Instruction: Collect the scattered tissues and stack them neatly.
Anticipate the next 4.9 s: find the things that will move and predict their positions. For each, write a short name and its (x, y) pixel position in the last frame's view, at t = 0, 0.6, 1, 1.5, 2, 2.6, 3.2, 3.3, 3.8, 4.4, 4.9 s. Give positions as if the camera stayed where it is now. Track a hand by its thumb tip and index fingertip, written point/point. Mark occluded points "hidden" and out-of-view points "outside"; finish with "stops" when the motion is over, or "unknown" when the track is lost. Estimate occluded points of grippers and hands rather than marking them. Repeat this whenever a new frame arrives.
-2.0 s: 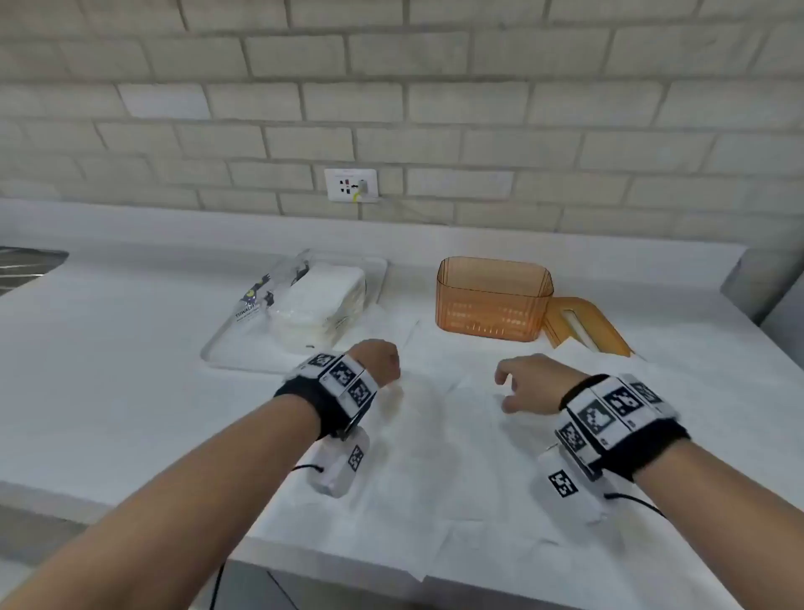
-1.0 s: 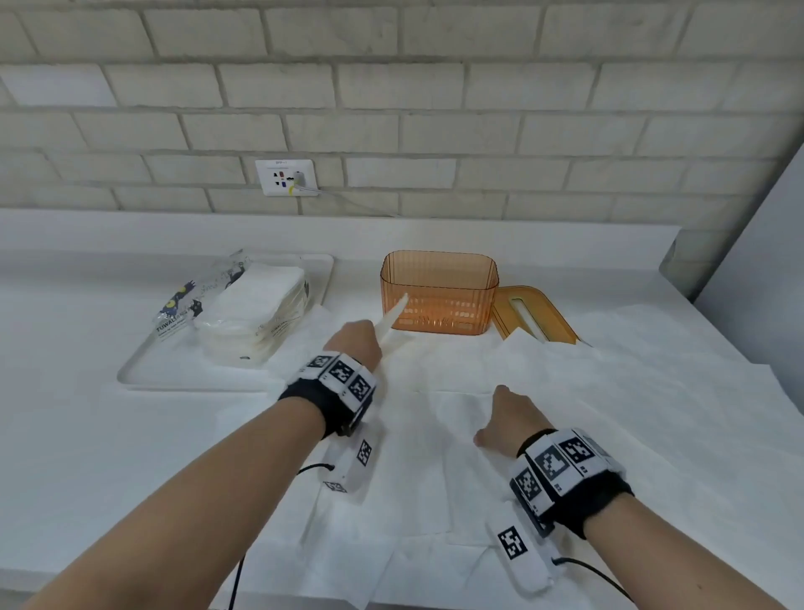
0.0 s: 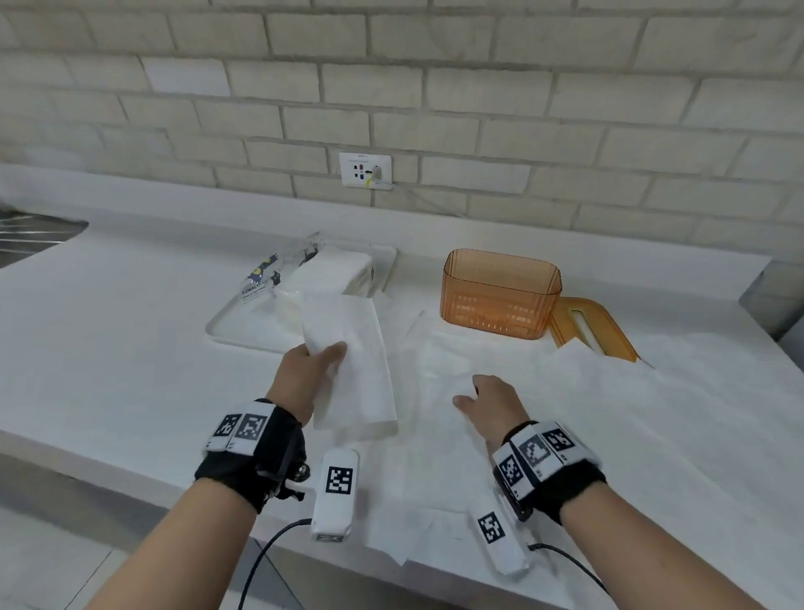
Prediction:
stack of white tissues: (352, 362) (340, 376) (361, 382) (377, 361) (283, 364) (241, 410) (237, 414) (235, 415) (227, 414) (246, 402) (238, 406)
white tissue: (447, 415) (446, 410) (460, 332) (374, 351) hidden hidden hidden hidden hidden hidden hidden
white tissue: hidden hidden hidden hidden (381, 343) (370, 348) (343, 413) (347, 414) (348, 417) (342, 310) hidden
white tissue: hidden hidden hidden hidden hidden hidden hidden hidden hidden (337, 441) (344, 420)
left hand: (344, 348)/(345, 354) (330, 357)/(335, 359) (343, 363)/(354, 351) (336, 321)/(377, 325) (260, 353)/(272, 347) (218, 397)/(226, 393) (215, 398)/(226, 394) (216, 398)/(227, 393) (203, 397)/(215, 391) (222, 385)/(234, 377) (215, 393)/(226, 381)
right hand: (456, 393)/(474, 402) (467, 388)/(473, 394) (485, 299)/(480, 286) (400, 319)/(399, 309) (399, 358)/(409, 338) (378, 334)/(383, 334) (353, 391)/(367, 405) (356, 392)/(374, 406) (350, 419)/(382, 412) (347, 291)/(343, 281) (369, 408)/(391, 397)

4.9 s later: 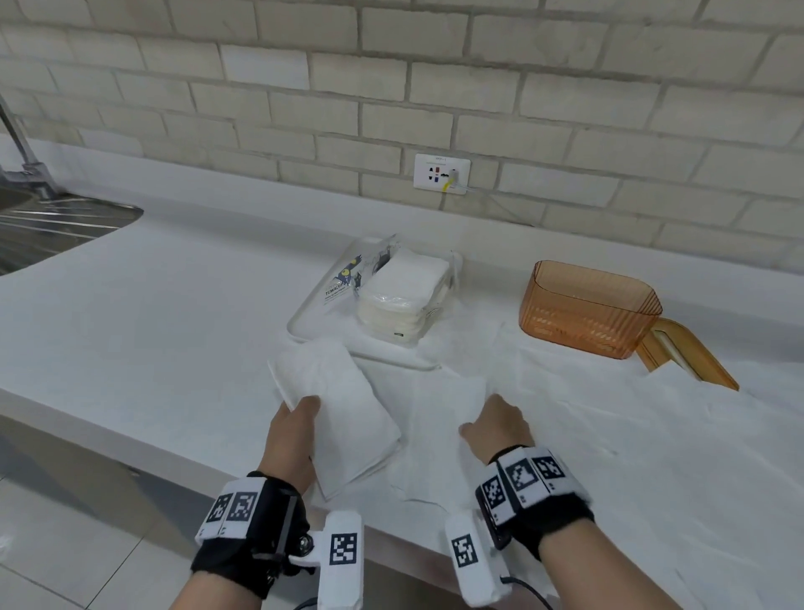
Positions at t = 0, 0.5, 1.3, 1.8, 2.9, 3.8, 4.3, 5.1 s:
stack of white tissues: (337, 413) (346, 404) (379, 409) (359, 398) (438, 377) (489, 372) (463, 374) (373, 382)
white tissue: (446, 434) (464, 330) hidden hidden hidden hidden hidden hidden
white tissue: hidden hidden hidden hidden (548, 361) (530, 319) hidden hidden
left hand: (317, 399)/(322, 386) (323, 387)/(328, 377) (360, 394)/(367, 389) (343, 391)/(347, 379) (425, 366)/(425, 357) (470, 340)/(473, 339) (451, 365)/(447, 360) (362, 370)/(362, 362)
right hand: (468, 422)/(487, 411) (476, 303)/(468, 290) (457, 345)/(459, 357) (473, 340)/(477, 337) (559, 379)/(553, 343) (540, 292)/(531, 287) (529, 314)/(526, 326) (520, 358)/(534, 351)

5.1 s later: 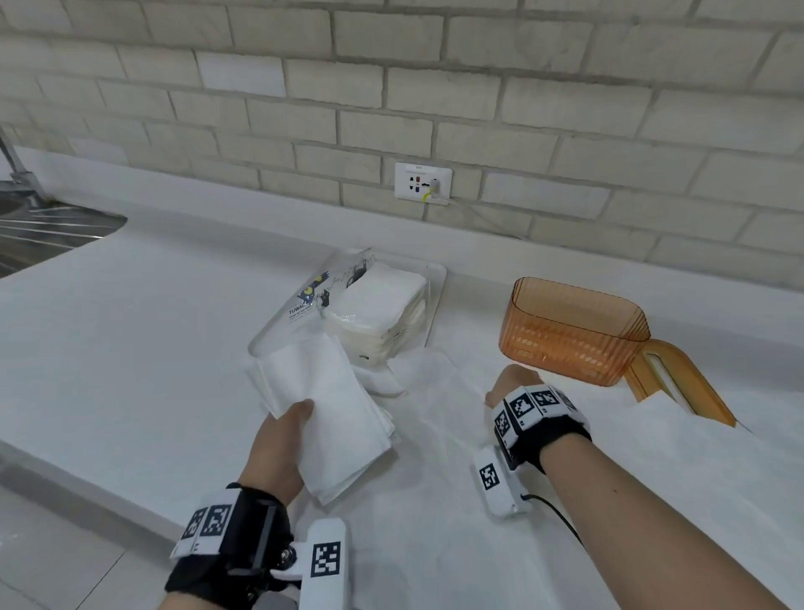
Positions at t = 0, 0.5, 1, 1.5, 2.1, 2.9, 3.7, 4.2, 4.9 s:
stack of white tissues: (327, 413) (330, 416) (358, 418) (370, 412) (384, 412) (426, 396) (415, 397) (360, 382) (278, 413)
white tissue: hidden (475, 395) (493, 394) (493, 421) (486, 417) (425, 375) hidden hidden hidden
left hand: (313, 400)/(318, 390) (312, 403)/(319, 393) (342, 403)/(348, 396) (355, 396)/(360, 388) (371, 397)/(378, 390) (375, 356)/(426, 364) (394, 379)/(410, 378) (343, 376)/(355, 371) (262, 403)/(277, 397)
right hand: (492, 386)/(505, 381) (514, 384)/(518, 359) (539, 382)/(553, 355) (527, 394)/(501, 369) (499, 424)/(526, 398) (445, 357)/(451, 348) (435, 356)/(441, 367) (414, 361)/(421, 362) (443, 483)/(473, 487)

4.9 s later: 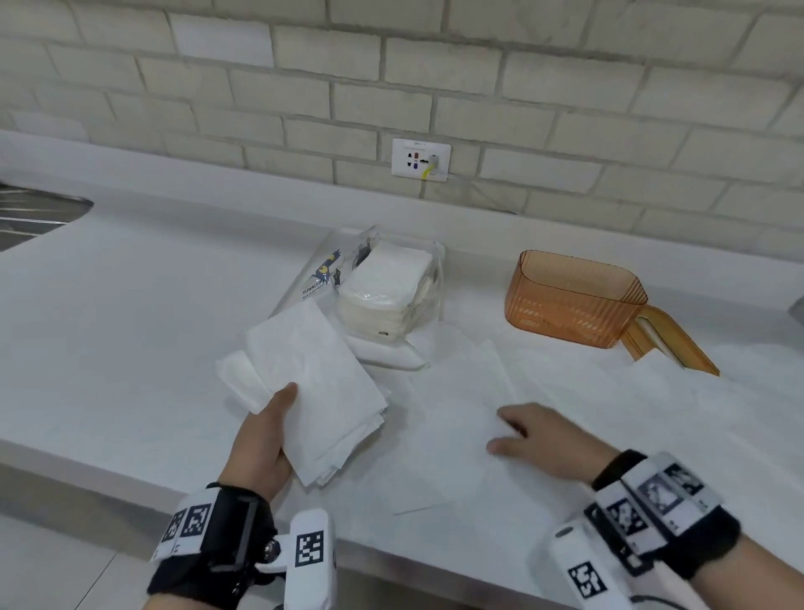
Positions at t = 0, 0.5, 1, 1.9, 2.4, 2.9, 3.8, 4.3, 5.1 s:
stack of white tissues: (314, 390) (329, 386) (317, 385) (303, 385) (445, 365) (542, 366) (646, 345) (641, 381) (696, 337)
white tissue: (475, 396) (453, 388) (492, 323) hidden hidden hidden hidden hidden hidden
white tissue: (425, 463) (425, 463) (425, 463) (428, 392) hidden hidden hidden hidden hidden
left hand: (299, 381)/(310, 375) (314, 377)/(323, 373) (300, 377)/(311, 373) (290, 375)/(302, 374) (398, 321)/(445, 332) (553, 347)/(554, 344) (619, 343)/(588, 321) (623, 378)/(617, 358) (698, 328)/(676, 303)
right hand: (484, 442)/(516, 442) (457, 398)/(486, 369) (496, 302)/(493, 302) (439, 360)/(446, 363) (465, 312)/(462, 309) (556, 324)/(552, 311) (683, 361)/(676, 337) (676, 390)/(662, 365) (702, 346)/(707, 305)

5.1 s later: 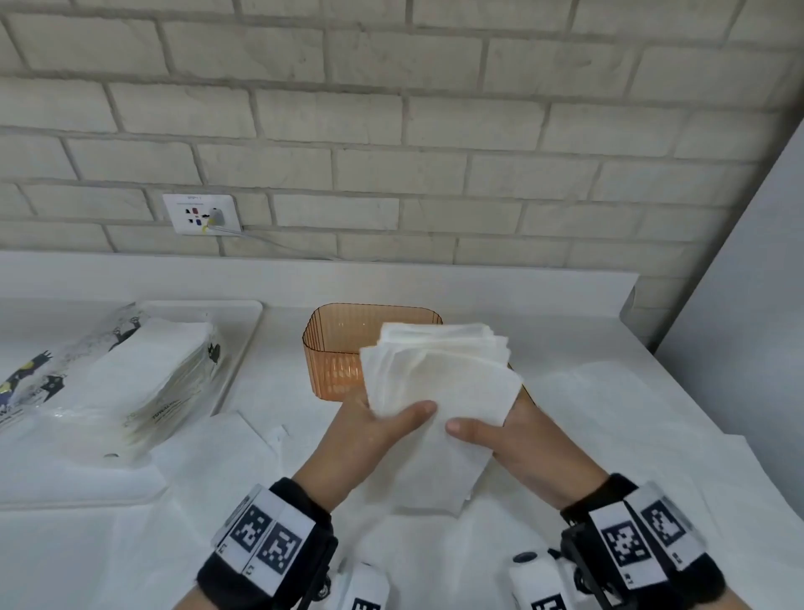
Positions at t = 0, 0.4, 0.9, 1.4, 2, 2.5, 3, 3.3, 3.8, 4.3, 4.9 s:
stack of white tissues: (437, 413) (431, 436) (428, 444) (437, 421) (403, 392) (417, 427) (423, 440) (428, 434) (413, 394) (424, 409) (416, 399)
left hand: (433, 404)/(425, 367) (438, 439)/(435, 389) (433, 434)/(429, 394) (432, 407)/(431, 375) (402, 389)/(398, 360) (385, 443)/(390, 395) (395, 464)/(394, 436) (398, 452)/(404, 420) (413, 389)/(410, 363) (426, 421)/(424, 387) (376, 426)/(374, 398)
right hand: (439, 427)/(445, 370) (428, 465)/(422, 411) (426, 477)/(418, 414) (433, 444)/(426, 373) (449, 443)/(440, 414) (465, 405)/(461, 379) (466, 436)/(464, 409) (467, 407)/(459, 382) (434, 410)/(452, 346) (429, 432)/(429, 388) (456, 395)/(462, 365)

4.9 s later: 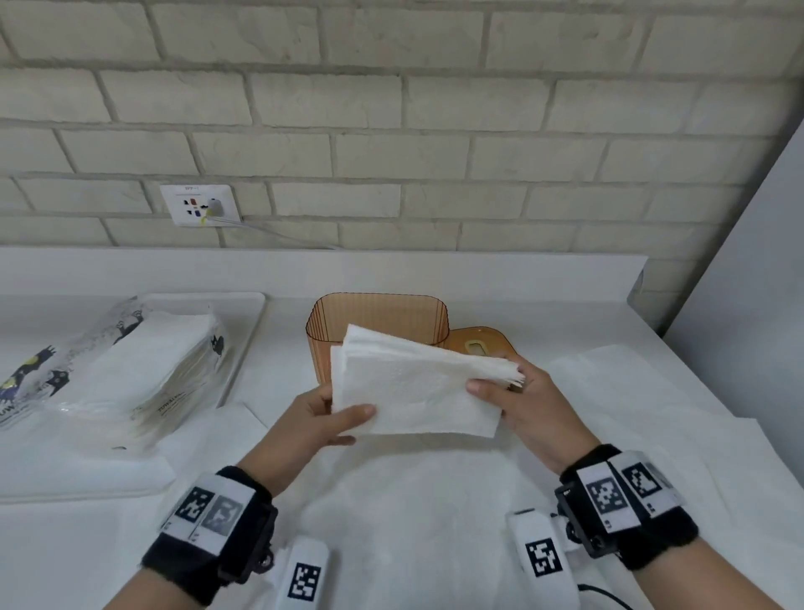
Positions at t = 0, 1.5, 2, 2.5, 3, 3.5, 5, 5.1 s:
stack of white tissues: (422, 387) (430, 383) (437, 387) (428, 417) (434, 428) (440, 442) (447, 431) (448, 432)
left hand: (381, 415)/(379, 387) (417, 367)/(419, 355) (440, 390)/(435, 348) (432, 373)/(423, 350) (387, 371)/(417, 372) (416, 369)/(436, 381) (411, 369)/(431, 385) (412, 371)/(425, 386)
right hand: (463, 383)/(468, 352) (449, 393)/(454, 335) (432, 395)/(434, 355) (433, 416)/(429, 376) (439, 403)/(456, 375) (422, 380)/(430, 375) (430, 367)/(431, 375) (435, 367)/(434, 376)

